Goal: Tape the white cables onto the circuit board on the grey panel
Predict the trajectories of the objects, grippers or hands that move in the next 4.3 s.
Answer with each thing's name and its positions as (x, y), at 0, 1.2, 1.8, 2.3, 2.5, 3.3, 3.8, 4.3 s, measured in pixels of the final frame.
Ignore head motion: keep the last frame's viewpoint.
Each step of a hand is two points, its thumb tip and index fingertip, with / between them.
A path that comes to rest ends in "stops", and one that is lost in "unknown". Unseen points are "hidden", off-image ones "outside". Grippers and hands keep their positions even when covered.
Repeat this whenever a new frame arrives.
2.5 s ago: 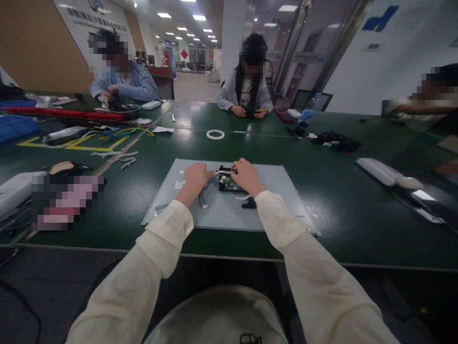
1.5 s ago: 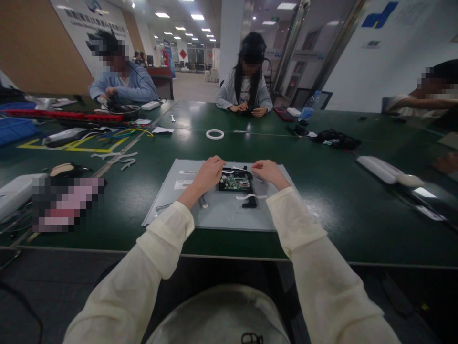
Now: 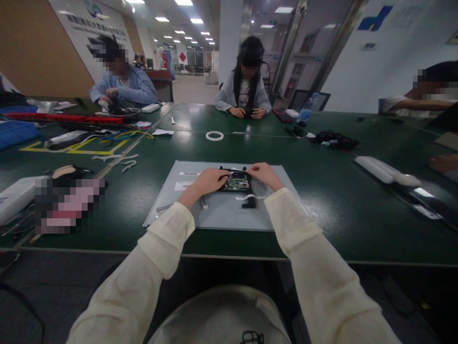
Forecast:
grey panel: (230, 196) (230, 196) (232, 197) (246, 188) (266, 185) (326, 186) (339, 184) (349, 187)
left hand: (226, 177)/(231, 174) (219, 171)/(225, 167) (202, 158)/(205, 157) (198, 156)/(202, 154) (199, 157)/(203, 155) (206, 164)/(210, 165) stops
right hand: (247, 171)/(249, 174) (223, 183)/(215, 178) (196, 232)/(187, 218) (206, 205)/(198, 196) (219, 190)/(212, 183) (276, 161)/(276, 158) (291, 159)/(293, 157) (299, 168)/(302, 162)

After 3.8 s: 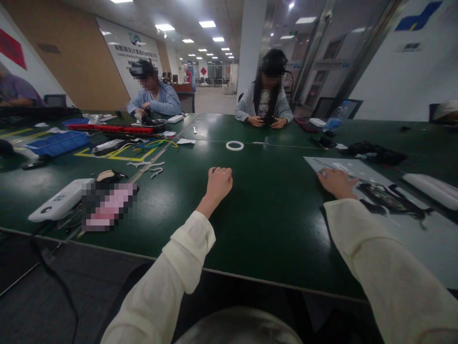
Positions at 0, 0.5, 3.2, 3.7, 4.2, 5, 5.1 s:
grey panel: (386, 208) (403, 215) stops
circuit board on black bracket: (385, 198) (385, 198) hidden (357, 180) (293, 204) (267, 197) (267, 198)
left hand: (230, 175)/(233, 177) (231, 176)/(234, 176) (236, 180)/(238, 175) (236, 180)/(238, 176) (237, 179)/(239, 175) (253, 198)/(256, 190) (253, 199)/(256, 189)
right hand: (320, 174)/(322, 171) (330, 184)/(334, 178) unknown

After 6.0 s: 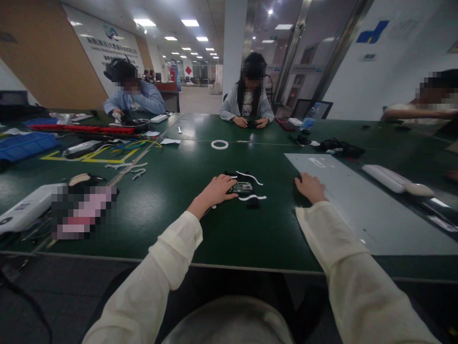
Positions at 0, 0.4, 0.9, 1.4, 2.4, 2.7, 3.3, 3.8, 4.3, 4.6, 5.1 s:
grey panel: (356, 199) (355, 200) (353, 200) (343, 200) (311, 195) (305, 195) (304, 195) (304, 195) (300, 195) (285, 196) (255, 208)
circuit board on black bracket: (240, 188) (240, 188) (240, 188) (239, 188) (237, 182) (237, 181) (235, 182) (233, 180) (224, 169) (219, 170) (234, 180)
white tape strip: (253, 197) (253, 197) (253, 197) (253, 197) (253, 197) (253, 197) (251, 195) (273, 171) (264, 179) (249, 193) (242, 239)
left hand: (237, 195)/(238, 183) (236, 195)/(238, 183) (236, 196)/(238, 181) (238, 197)/(237, 180) (232, 191)/(230, 177) (232, 190)/(229, 178) (230, 191)/(228, 178) (230, 190)/(227, 176) (221, 179)/(216, 166) (215, 181)/(210, 167) (229, 190)/(225, 175)
right hand: (296, 178)/(299, 178) (298, 178)/(302, 177) (296, 178)/(303, 179) (295, 176)/(299, 177) (272, 182)/(275, 177) (266, 181)/(265, 177) (254, 197)/(252, 194) (270, 175)/(264, 174) (260, 185)/(258, 179) (244, 198)/(239, 189) (226, 234)/(214, 221)

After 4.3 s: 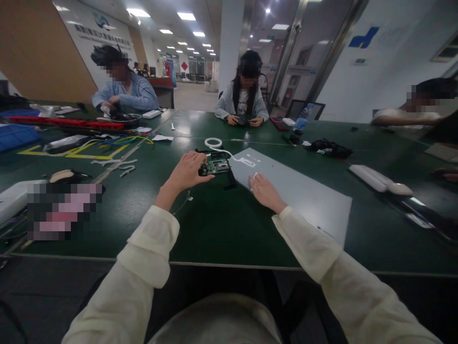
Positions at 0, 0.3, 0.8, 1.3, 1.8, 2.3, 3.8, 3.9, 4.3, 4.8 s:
grey panel: (290, 193) (274, 195) (245, 206) (236, 204) (232, 202) stops
circuit board on black bracket: (215, 166) (210, 168) (225, 177) (235, 191) stops
white tape strip: (255, 177) (239, 191) (230, 237) (228, 244) (249, 220) (273, 167) (266, 168) (268, 171) (260, 185) (252, 181)
left hand: (212, 177)/(207, 164) (205, 179)/(200, 164) (219, 188)/(215, 172) (231, 203)/(229, 189) (218, 183)/(220, 181) (214, 188)/(216, 178) (226, 202)/(226, 172) (225, 202)/(226, 172) (216, 195)/(218, 169) (204, 206)/(206, 189)
right hand: (251, 183)/(250, 177) (234, 196)/(230, 187) (214, 232)/(203, 219) (210, 240)/(199, 223) (230, 211)/(214, 214) (261, 168)/(261, 180) (265, 171)/(263, 180) (262, 173)/(262, 184) (254, 199)/(255, 197) (255, 189)/(257, 198)

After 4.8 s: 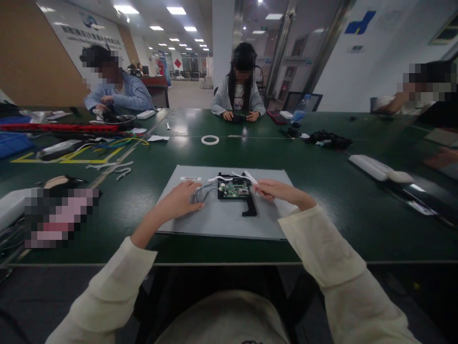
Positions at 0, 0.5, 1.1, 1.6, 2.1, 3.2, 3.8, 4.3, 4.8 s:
white tape strip: (250, 178) (247, 177) (244, 198) (250, 201) (249, 201) (249, 203) (243, 202) stops
left hand: (203, 205)/(204, 188) (229, 199)/(237, 193) (232, 189)/(239, 185) (242, 198)/(244, 198) (241, 200)/(243, 192) (235, 202)/(235, 197) (233, 189)/(233, 187) (244, 178)/(242, 177) (243, 179)/(242, 179)
right hand: (254, 186)/(256, 194) (254, 182)/(254, 186) (250, 199)/(254, 206) (253, 198)/(249, 198) (255, 199)/(250, 191) (262, 200)/(259, 191) (255, 189)/(251, 182) (252, 194)/(246, 180) (253, 200)/(249, 183)

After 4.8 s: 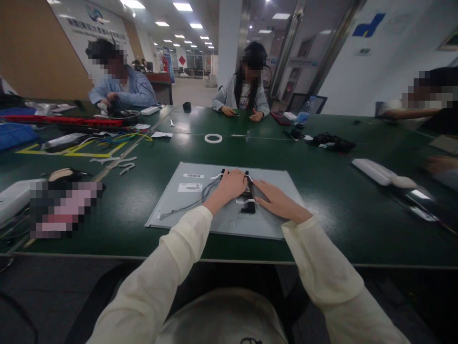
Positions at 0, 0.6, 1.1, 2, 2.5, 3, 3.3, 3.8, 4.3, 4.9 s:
left hand: (246, 179)/(245, 178) (211, 170)/(215, 170) (220, 174)/(220, 176) (217, 171)/(217, 174) (218, 173)/(216, 177) (217, 174)/(215, 177) (217, 175)/(213, 176) (211, 175)/(208, 176) stops
right hand: (255, 200)/(251, 182) (266, 200)/(261, 188) (226, 168)/(223, 168) (229, 171)/(230, 176) (229, 173)/(231, 178) (229, 173)/(232, 176) (227, 175)/(231, 177) (233, 173)/(231, 170) (243, 166)/(237, 162) (234, 167)/(229, 158)

